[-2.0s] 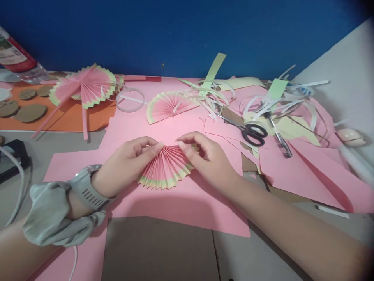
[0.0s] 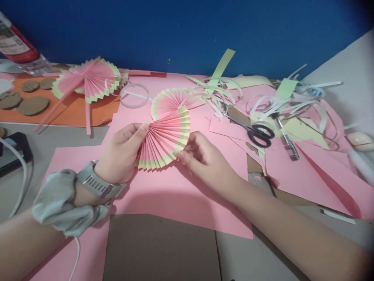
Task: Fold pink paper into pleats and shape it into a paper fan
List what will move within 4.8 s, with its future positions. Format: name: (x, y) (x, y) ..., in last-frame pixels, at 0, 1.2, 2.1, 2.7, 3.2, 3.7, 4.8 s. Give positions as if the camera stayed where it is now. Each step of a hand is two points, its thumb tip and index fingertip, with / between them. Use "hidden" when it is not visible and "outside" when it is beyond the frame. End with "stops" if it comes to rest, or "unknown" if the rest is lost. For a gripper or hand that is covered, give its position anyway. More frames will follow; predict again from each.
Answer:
pleated pink paper fan with green edge: (164, 140) (162, 140) (163, 137) (164, 138) (162, 146) (167, 141) (169, 156)
left hand: (151, 124)/(154, 131) (155, 123)/(152, 132) (146, 123)/(150, 129) (149, 124)/(151, 131) (136, 122)/(155, 128) (139, 133)/(147, 116) (137, 142)/(149, 137)
right hand: (178, 151)/(183, 148) (174, 159)/(177, 157) (172, 159)/(176, 159) (175, 156)/(178, 161) (185, 149)/(188, 153) (193, 147)/(197, 147) (192, 152)/(196, 151)

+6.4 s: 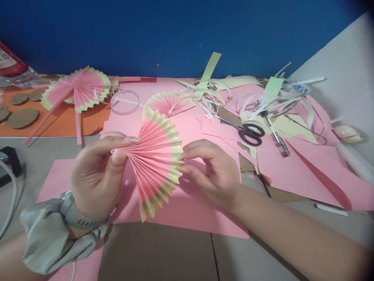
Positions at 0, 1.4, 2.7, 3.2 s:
pleated pink paper fan with green edge: (153, 161) (153, 219) (151, 228) (150, 223)
right hand: (179, 166)/(181, 163) (191, 139)/(173, 179) (174, 187)/(190, 191) (173, 190)/(186, 195)

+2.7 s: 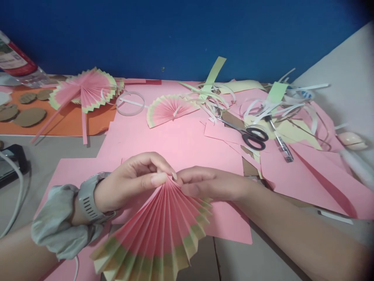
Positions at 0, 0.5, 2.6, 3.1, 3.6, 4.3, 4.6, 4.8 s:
pleated pink paper fan with green edge: (158, 230) (157, 225) (127, 235) (132, 227) (159, 161) (154, 168) (155, 173) (159, 167)
left hand: (169, 174)/(176, 177) (168, 168)/(168, 179) unknown
right hand: (180, 189)/(196, 194) (179, 192)/(191, 198) (158, 224)/(148, 215) (165, 205)/(156, 208) (179, 165)/(180, 167) (168, 177)/(176, 171) (172, 176)/(182, 177) (177, 172)/(187, 177)

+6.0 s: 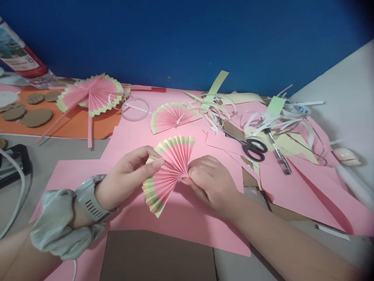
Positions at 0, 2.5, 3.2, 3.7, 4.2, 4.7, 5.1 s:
pleated pink paper fan with green edge: (168, 170) (182, 152) (184, 155) (177, 159) (173, 164) stops
left hand: (162, 162)/(159, 167) (46, 233)/(58, 176) (157, 92)/(168, 93) (149, 137)/(159, 155) (154, 136)/(159, 154) (158, 134)/(156, 150) (159, 135)/(159, 150)
right hand: (185, 176)/(194, 189) (200, 157)/(204, 175) (204, 161)/(208, 175) (195, 165)/(198, 174) (192, 165)/(197, 175) (193, 165)/(197, 178) (194, 162)/(196, 176)

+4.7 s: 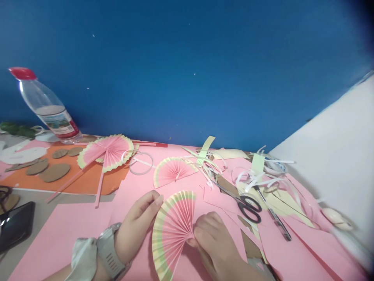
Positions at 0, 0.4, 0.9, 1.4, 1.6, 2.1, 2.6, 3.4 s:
pleated pink paper fan with green edge: (173, 232) (172, 231) (172, 233) (171, 231) (170, 228) (170, 229) (174, 224) (180, 229)
left hand: (162, 197)/(159, 213) (163, 199)/(162, 213) (158, 197)/(155, 214) (162, 202)/(160, 216) (162, 201)/(161, 214) (158, 197)/(162, 208) (164, 201)/(169, 209) (168, 205)/(169, 221)
right hand: (194, 235)/(198, 249) (194, 232)/(197, 247) (193, 234)/(196, 247) (192, 235)/(194, 241) (194, 233)/(191, 237) (193, 233)/(190, 237) (196, 219)/(190, 220) (193, 211)/(198, 224)

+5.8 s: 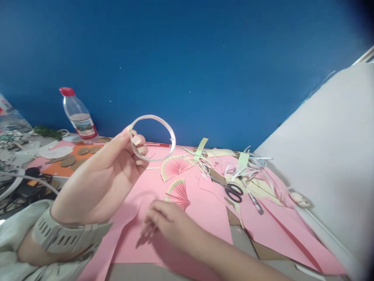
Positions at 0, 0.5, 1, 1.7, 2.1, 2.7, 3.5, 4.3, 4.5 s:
thin white tape roll: (153, 138) (172, 141) (140, 159) (151, 149) (127, 131) (174, 166) (180, 169) stops
small pink paper sheet: (120, 230) (120, 271) (206, 184) (213, 171) stops
left hand: (130, 130)/(134, 141) (150, 131)/(156, 141) (139, 160)/(143, 166) (152, 159)/(153, 154) (141, 129)/(138, 125) (172, 174)/(174, 176) (181, 185)/(187, 184) (179, 179)/(185, 178) (177, 177)/(184, 178)
right hand: (145, 211)/(148, 224) (123, 248)/(117, 259) (228, 174)/(232, 180) (187, 177)/(183, 173) (190, 173)/(186, 171) (191, 174)/(187, 163) (183, 184)/(188, 165) (188, 180)/(189, 165) (188, 178)/(188, 165)

